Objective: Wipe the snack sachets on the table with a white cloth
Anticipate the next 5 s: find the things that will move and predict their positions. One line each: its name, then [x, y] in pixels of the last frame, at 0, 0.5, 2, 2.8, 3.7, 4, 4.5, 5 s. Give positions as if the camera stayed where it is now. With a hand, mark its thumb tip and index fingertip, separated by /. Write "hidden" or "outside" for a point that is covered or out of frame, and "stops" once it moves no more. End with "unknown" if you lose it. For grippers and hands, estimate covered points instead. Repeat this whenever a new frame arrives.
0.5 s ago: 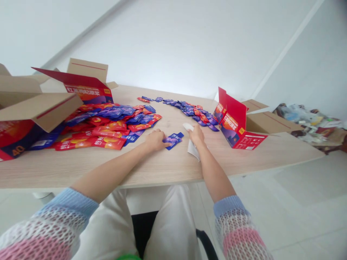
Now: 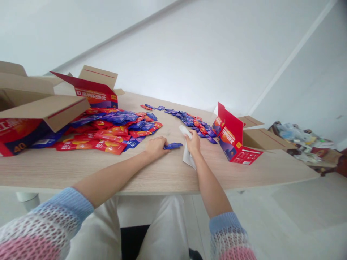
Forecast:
white cloth: [188, 153] [181, 156] [182, 156] [187, 156] [186, 164] [184, 153] [184, 159] [181, 161]
blue snack sachet: [173, 146] hidden [170, 147] [170, 148] [171, 146] [170, 148] [170, 148] [166, 149]
right hand: [187, 135]/[189, 131] [170, 142]/[169, 138] [175, 146]/[174, 143] [179, 145]/[179, 142] [178, 153]/[174, 151] [179, 143]/[180, 141] [175, 150]/[174, 147] [174, 145]/[170, 142]

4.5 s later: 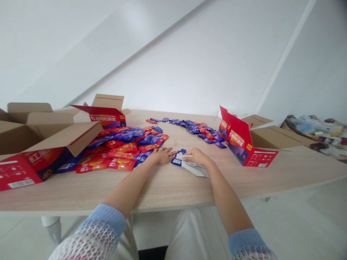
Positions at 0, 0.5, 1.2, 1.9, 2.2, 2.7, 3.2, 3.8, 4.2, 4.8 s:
white cloth: [194, 168] [191, 171] [192, 168] [191, 164] [191, 165] [194, 173] [191, 164] [190, 174] [189, 171] [190, 165]
blue snack sachet: [178, 158] [175, 159] [178, 158] [179, 157] [179, 156] [180, 155] [179, 158] [174, 167] [173, 164] [176, 163]
right hand: [184, 160]/[182, 157] [182, 155]/[177, 153] [184, 158]/[183, 156] [187, 150]/[186, 148] [186, 154]/[186, 151] [183, 164]/[182, 164] [184, 150]/[184, 148] [177, 161]/[179, 162] [176, 158]/[179, 157] [187, 152]/[188, 152]

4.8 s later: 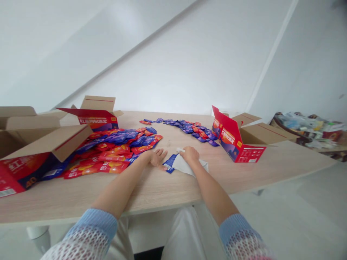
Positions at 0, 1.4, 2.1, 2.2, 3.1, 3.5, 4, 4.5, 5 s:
white cloth: [184, 165] [183, 172] [183, 170] [183, 170] [184, 168] [187, 175] [191, 164] [184, 170] [193, 166]
right hand: [180, 152]/[182, 151] [169, 162]/[165, 157] [172, 159]/[170, 155] [173, 158]/[172, 154] [167, 162]/[164, 157] [171, 172]/[166, 168] [180, 152]/[181, 148] [170, 160]/[170, 156] [186, 153]/[188, 151]

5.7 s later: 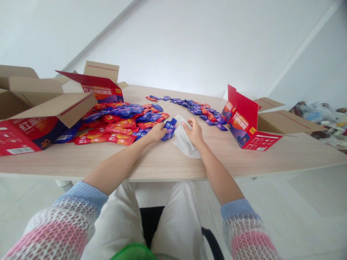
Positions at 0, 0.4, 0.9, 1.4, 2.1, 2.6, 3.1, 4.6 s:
white cloth: [185, 141] [180, 147] [186, 144] [182, 153] [185, 145] [186, 158] [186, 151] [204, 136]
blue snack sachet: [169, 129] [167, 140] [171, 137] [173, 131] [171, 136] [175, 133] [145, 111] hidden
left hand: [166, 130]/[168, 131] [170, 137]/[173, 135] [170, 137]/[176, 135] [171, 135]/[176, 132] [171, 136]/[176, 133] [172, 136]/[175, 133] [142, 112]/[143, 110] [159, 128]/[162, 127]
right hand: [184, 124]/[187, 122] [174, 133]/[174, 130] [180, 133]/[179, 130] [171, 141]/[168, 137] [180, 132]/[178, 128] [172, 149]/[167, 146] [179, 139]/[176, 135] [210, 123]/[213, 122]

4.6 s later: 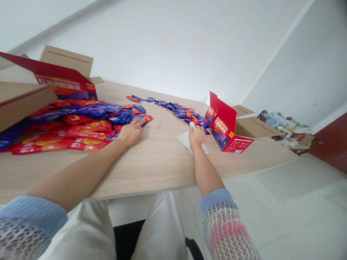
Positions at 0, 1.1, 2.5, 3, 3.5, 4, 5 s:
white cloth: [188, 140] [198, 158] [172, 154] [178, 143] [180, 142] [164, 150] [169, 149]
blue snack sachet: [206, 131] [168, 138] [140, 144] [148, 142] [153, 140] hidden hidden
left hand: [140, 132]/[144, 131] [142, 135]/[146, 134] [143, 155]/[152, 135] [148, 153]/[153, 138] [149, 154]/[155, 136] unknown
right hand: [194, 128]/[197, 126] [171, 151]/[173, 142] [146, 144]/[146, 144] [154, 137]/[157, 139] [159, 133]/[162, 132] [143, 150]/[143, 146] [160, 137]/[159, 130]

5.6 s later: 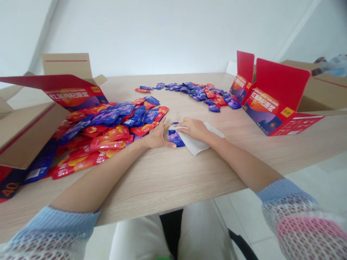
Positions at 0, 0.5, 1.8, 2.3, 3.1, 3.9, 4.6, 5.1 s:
white cloth: [197, 141] [200, 140] [205, 145] [203, 148] [202, 152] [207, 140] [204, 160] [213, 155]
left hand: [175, 147]/[168, 116] [178, 148]/[169, 116] [177, 149]/[175, 123] [172, 149]/[174, 121] [166, 152]/[172, 120] [166, 154]/[176, 125] [173, 157]/[180, 133] [171, 154]/[176, 129]
right hand: [179, 130]/[176, 126] [181, 129]/[176, 125] [186, 134]/[179, 128] [184, 134]/[177, 130] [183, 139]/[172, 136] [187, 126]/[178, 124] [184, 147]/[171, 150] [195, 143]/[189, 147]

